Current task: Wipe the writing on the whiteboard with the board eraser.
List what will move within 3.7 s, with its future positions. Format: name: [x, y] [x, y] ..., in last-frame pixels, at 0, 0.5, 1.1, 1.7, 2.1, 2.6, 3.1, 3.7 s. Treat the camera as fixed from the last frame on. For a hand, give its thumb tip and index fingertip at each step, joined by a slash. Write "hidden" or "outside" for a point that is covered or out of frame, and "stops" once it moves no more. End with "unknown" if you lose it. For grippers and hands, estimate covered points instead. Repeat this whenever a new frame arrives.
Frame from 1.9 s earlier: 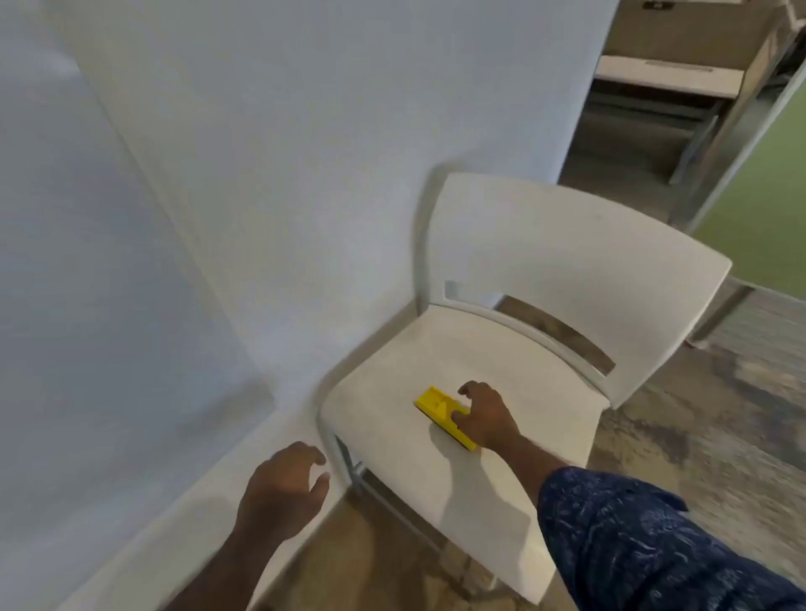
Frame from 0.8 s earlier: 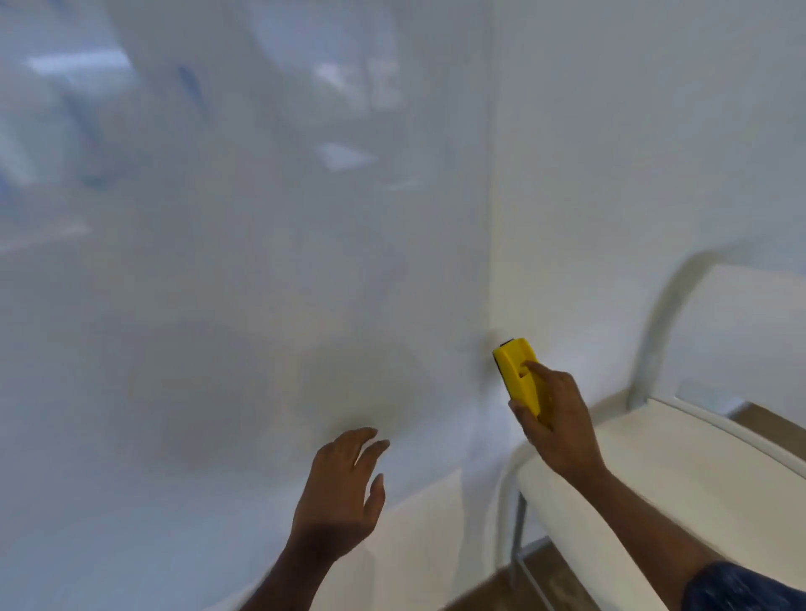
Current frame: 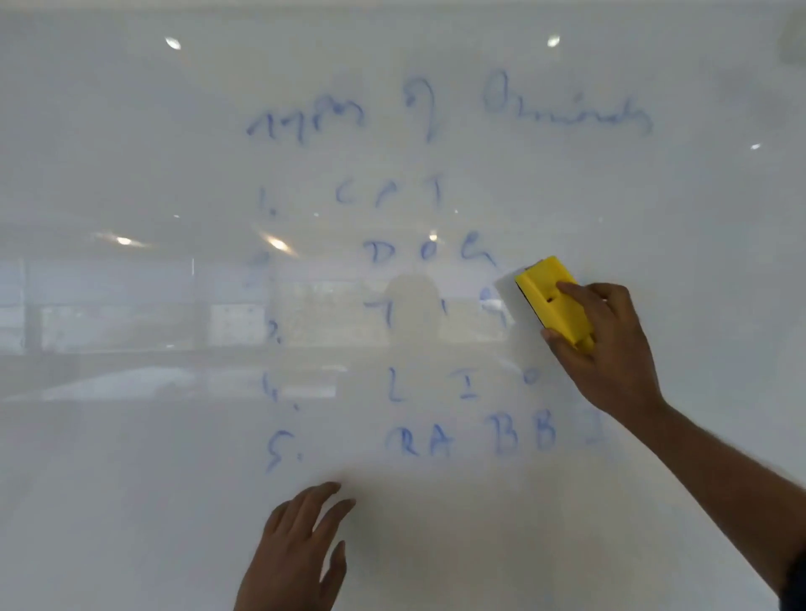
yellow board eraser: [558, 305] [401, 117] [325, 132] [316, 100] [305, 127] [307, 119] [307, 102] [375, 96]
left hand: [338, 558]/[352, 517] [191, 385]/[197, 353] [185, 262]/[175, 218] [203, 235]/[190, 189] [202, 235]/[189, 189] [196, 237]/[184, 193] stops
right hand: [549, 334]/[565, 288] [401, 144]/[405, 94] [334, 157]/[318, 111] [321, 121]/[311, 73] [314, 151]/[299, 108] [317, 141]/[297, 96] [316, 124]/[300, 78] [369, 114]/[377, 71]

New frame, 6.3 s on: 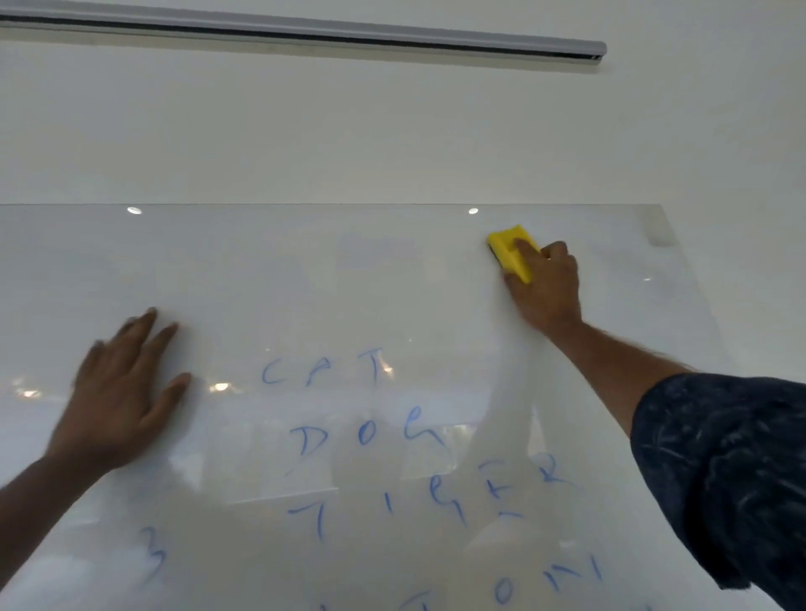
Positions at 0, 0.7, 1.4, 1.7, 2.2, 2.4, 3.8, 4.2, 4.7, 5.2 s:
yellow board eraser: [518, 257] [522, 268] [530, 297] [531, 321] [538, 330] [555, 323] [268, 388] [215, 412] [145, 448] [176, 452]
left hand: [180, 377]/[173, 330] [334, 311]/[319, 268] [400, 294]/[383, 256] [406, 302]/[392, 261] [379, 305]/[370, 269] [336, 317]/[325, 285] [88, 472]/[100, 412] [66, 529]/[76, 461] stops
right hand: [504, 275]/[516, 243] [515, 284]/[521, 252] [533, 316]/[533, 281] [528, 342]/[528, 306] [537, 351]/[538, 315] [540, 343]/[552, 310] [267, 413]/[268, 369] [219, 439]/[207, 394] [155, 480]/[129, 439] [174, 483]/[159, 445]

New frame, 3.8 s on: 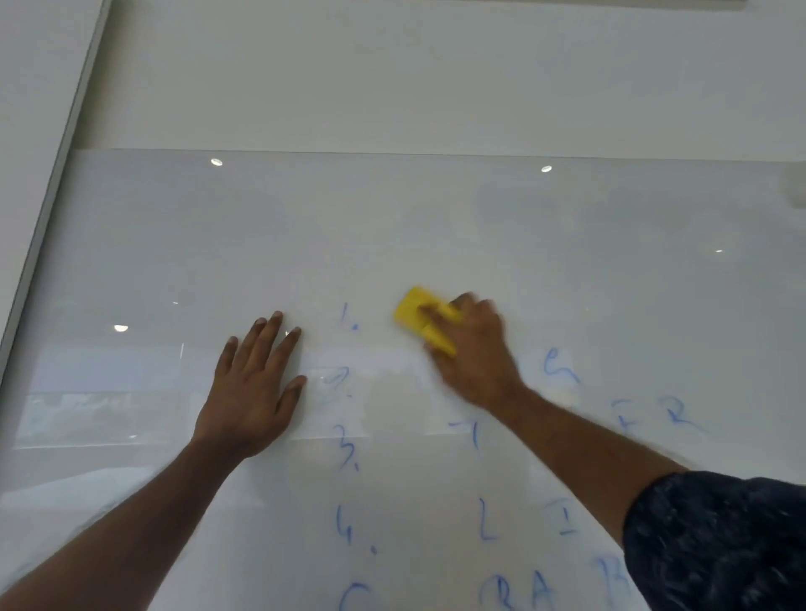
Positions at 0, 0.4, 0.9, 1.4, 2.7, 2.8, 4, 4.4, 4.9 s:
yellow board eraser: [429, 321] [388, 338] [335, 362] [360, 367] [497, 338] [477, 389] [514, 392] [552, 393] [560, 448]
left hand: [298, 376]/[292, 331] [283, 418]/[278, 369] [281, 420]/[277, 370] [281, 421]/[277, 370] [350, 421]/[342, 375] [350, 421]/[343, 374] [383, 408]/[355, 366] [421, 413]/[403, 364] [439, 412]/[421, 358]
right hand: [431, 342]/[427, 305] [392, 360]/[381, 322] [345, 388]/[323, 354] [361, 391]/[346, 360] [493, 360]/[491, 325] [471, 414]/[465, 374] [513, 420]/[497, 380] [553, 421]/[538, 378] [562, 483]/[533, 446]

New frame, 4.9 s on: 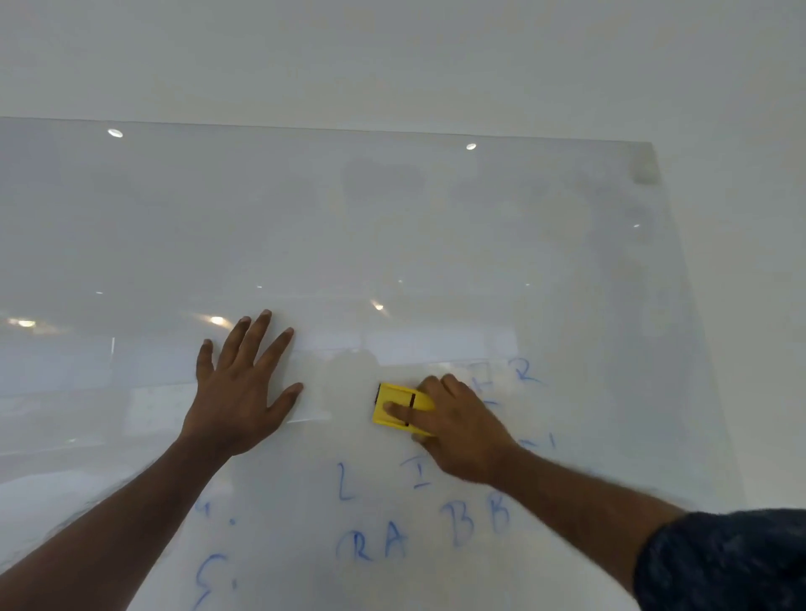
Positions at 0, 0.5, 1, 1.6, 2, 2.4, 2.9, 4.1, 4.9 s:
yellow board eraser: [412, 411] [452, 379] [527, 333] [563, 400] [573, 403] [604, 427] [588, 417] [478, 521] [399, 536]
left hand: [296, 386]/[285, 336] [313, 392]/[301, 341] [341, 386]/[328, 337] [342, 388]/[327, 338] [339, 394]/[323, 343] [341, 404]/[326, 350] [352, 395]/[337, 344] [371, 362]/[367, 309] [314, 358]/[313, 308]
right hand: [413, 441]/[386, 410] [459, 403]/[434, 373] [524, 351]/[509, 320] [557, 417]/[543, 388] [567, 424]/[555, 391] [604, 449]/[590, 415] [580, 439]/[576, 402] [475, 536]/[449, 514] [395, 560]/[363, 539]

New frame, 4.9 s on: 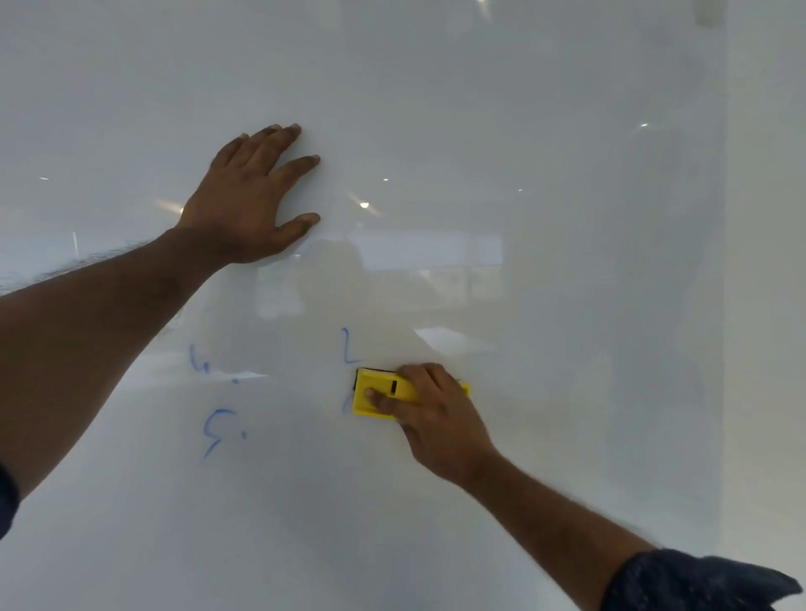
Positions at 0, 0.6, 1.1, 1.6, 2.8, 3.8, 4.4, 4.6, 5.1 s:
yellow board eraser: [405, 394] [380, 380] [392, 393] [388, 384] [226, 251] [317, 351] [393, 427] [461, 417] [678, 523]
left hand: [313, 213]/[308, 156] [272, 233]/[279, 171] [236, 245]/[247, 180] [228, 246]/[243, 180] [93, 303]/[87, 236] [133, 320]/[121, 265] [242, 356]/[239, 304] [319, 395]/[318, 341] [526, 549]/[509, 498]
right hand: [401, 415]/[371, 396] [382, 394]/[350, 385] [381, 406]/[369, 394] [373, 407]/[356, 386] [197, 268]/[184, 239] [300, 372]/[290, 352] [378, 457]/[359, 430] [454, 446]/[445, 412] [672, 557]/[670, 527]

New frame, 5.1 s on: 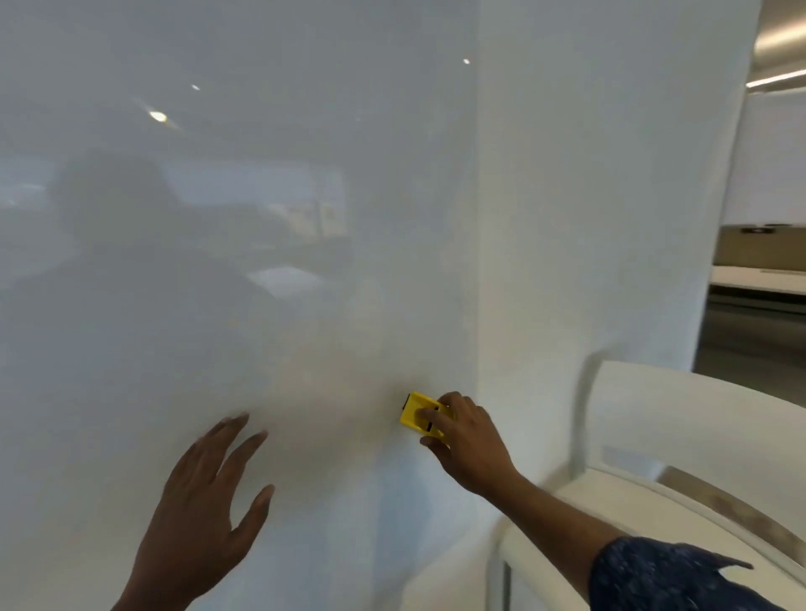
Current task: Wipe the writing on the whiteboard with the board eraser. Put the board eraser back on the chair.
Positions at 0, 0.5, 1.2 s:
yellow board eraser: [429, 418] [562, 507] [610, 557]
left hand: [271, 488]/[268, 439] [444, 527]/[420, 510] [513, 559]/[486, 547]
right hand: [423, 447]/[423, 423] [559, 525]/[558, 510] [601, 566]/[611, 539]

